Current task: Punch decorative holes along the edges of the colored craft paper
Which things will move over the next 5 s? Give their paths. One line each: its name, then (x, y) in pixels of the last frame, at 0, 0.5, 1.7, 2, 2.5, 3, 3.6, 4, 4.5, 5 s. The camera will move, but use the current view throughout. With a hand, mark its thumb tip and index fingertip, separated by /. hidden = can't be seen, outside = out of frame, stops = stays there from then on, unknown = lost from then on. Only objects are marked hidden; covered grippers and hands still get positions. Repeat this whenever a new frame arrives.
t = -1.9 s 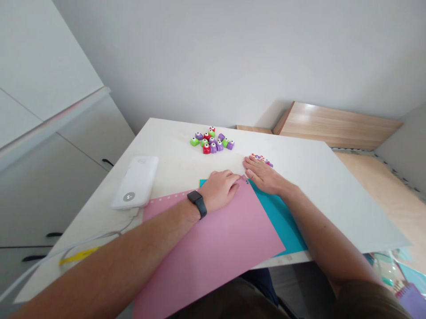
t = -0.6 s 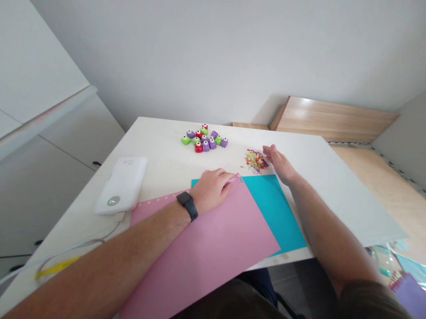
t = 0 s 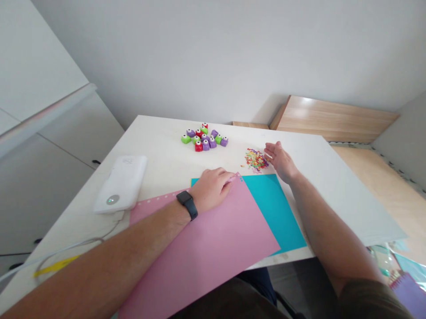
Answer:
pink craft paper sheet: (202, 238) (202, 238) (202, 238) (200, 239) (203, 247) stops
teal craft paper sheet: (276, 211) (276, 211) (276, 211) (276, 210) (280, 220) stops
right hand: (280, 143)/(266, 141) (268, 155)/(266, 144) (268, 153)/(265, 149) (270, 151)/(268, 148) (262, 158)/(257, 162) (257, 157)/(248, 159) (268, 147)/(259, 158) (273, 144)/(263, 159) (274, 144)/(264, 157) (275, 143)/(268, 150)

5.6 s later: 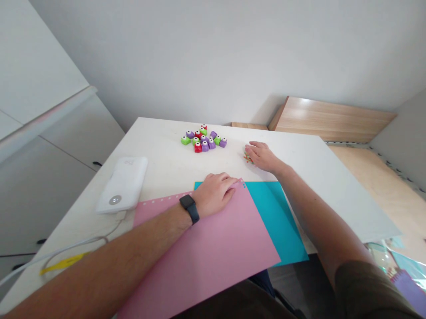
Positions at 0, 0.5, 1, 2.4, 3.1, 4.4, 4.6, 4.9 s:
pile of colorful paper confetti: (248, 157) (251, 157) (254, 159) (257, 158) stops
right hand: (246, 149)/(244, 152) (252, 154)/(247, 154) (256, 156)/(251, 156) (266, 157)/(261, 146) (267, 160)/(260, 146) (272, 161)/(262, 162) (272, 162)/(264, 167) (275, 161)/(265, 162)

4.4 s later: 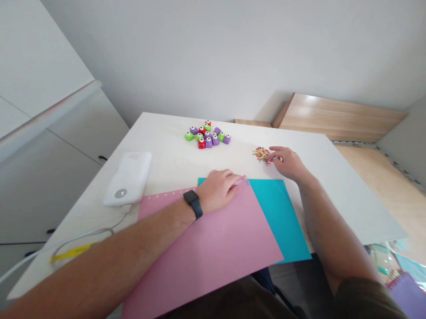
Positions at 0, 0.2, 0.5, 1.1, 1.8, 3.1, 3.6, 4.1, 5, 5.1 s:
right hand: (276, 159)/(266, 160) (276, 160)/(268, 164) (279, 159)/(269, 160) (281, 158)/(273, 161) (281, 159)/(273, 158) (272, 164)/(261, 163) (280, 161)/(272, 163) (279, 159)/(272, 155) (258, 158)/(257, 151) (260, 159)/(259, 152)

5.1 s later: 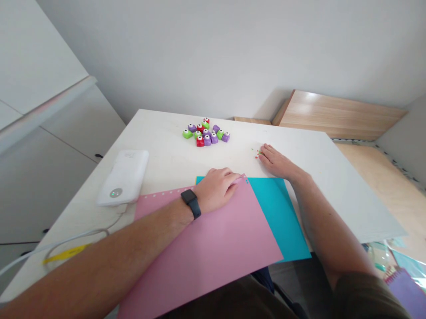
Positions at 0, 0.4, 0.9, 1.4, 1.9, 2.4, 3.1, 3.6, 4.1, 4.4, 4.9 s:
purple craft punch: (226, 136) (226, 136) (226, 136) (226, 136) (226, 136) (227, 136) (258, 176) (256, 185) (257, 183) (258, 184) (255, 187)
pile of colorful paper confetti: (258, 153) (267, 153) stops
right hand: (260, 157)/(258, 150) (270, 159)/(266, 141) (272, 155)/(267, 142) (272, 152)/(269, 141) (250, 148)/(245, 138) (224, 139)/(227, 134) (260, 176)/(257, 172) (258, 189)/(250, 179) (260, 187)/(252, 181) (260, 187)/(251, 181) (259, 190)/(248, 185)

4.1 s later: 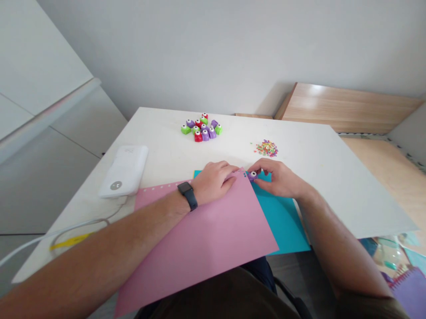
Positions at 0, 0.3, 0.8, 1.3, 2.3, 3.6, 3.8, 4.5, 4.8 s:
left hand: (234, 178)/(240, 171) (234, 178)/(240, 171) (234, 178)/(240, 170) (239, 183)/(240, 171) (241, 186)/(240, 171) (240, 186)/(241, 171) (240, 186)/(242, 171) (244, 189)/(248, 177) (245, 192)/(251, 180)
right hand: (257, 180)/(248, 173) (257, 180)/(247, 173) (255, 183)/(245, 178) (255, 184)/(246, 178) (255, 185)/(246, 180) (253, 184)/(245, 180) (253, 184)/(246, 178) (253, 184)/(248, 184) (253, 183)/(251, 189)

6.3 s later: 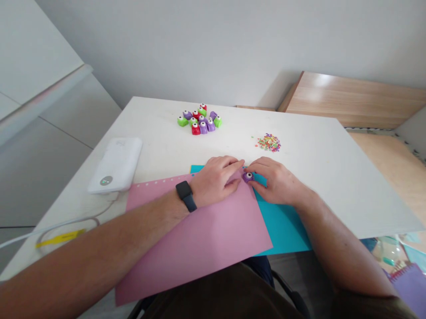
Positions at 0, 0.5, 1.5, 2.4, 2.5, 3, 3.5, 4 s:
left hand: (238, 179)/(246, 164) (238, 179)/(245, 163) (233, 174)/(244, 162) (240, 178)/(246, 166) (241, 180)/(247, 168) (243, 187)/(249, 178) (245, 190)/(252, 181) (244, 190)/(251, 183)
right hand: (253, 182)/(245, 175) (257, 179)/(249, 173) (257, 187)/(248, 183) (255, 187)/(246, 182) (254, 187)/(246, 183) (254, 186)/(251, 185) (253, 187)/(256, 192) (255, 186)/(256, 195)

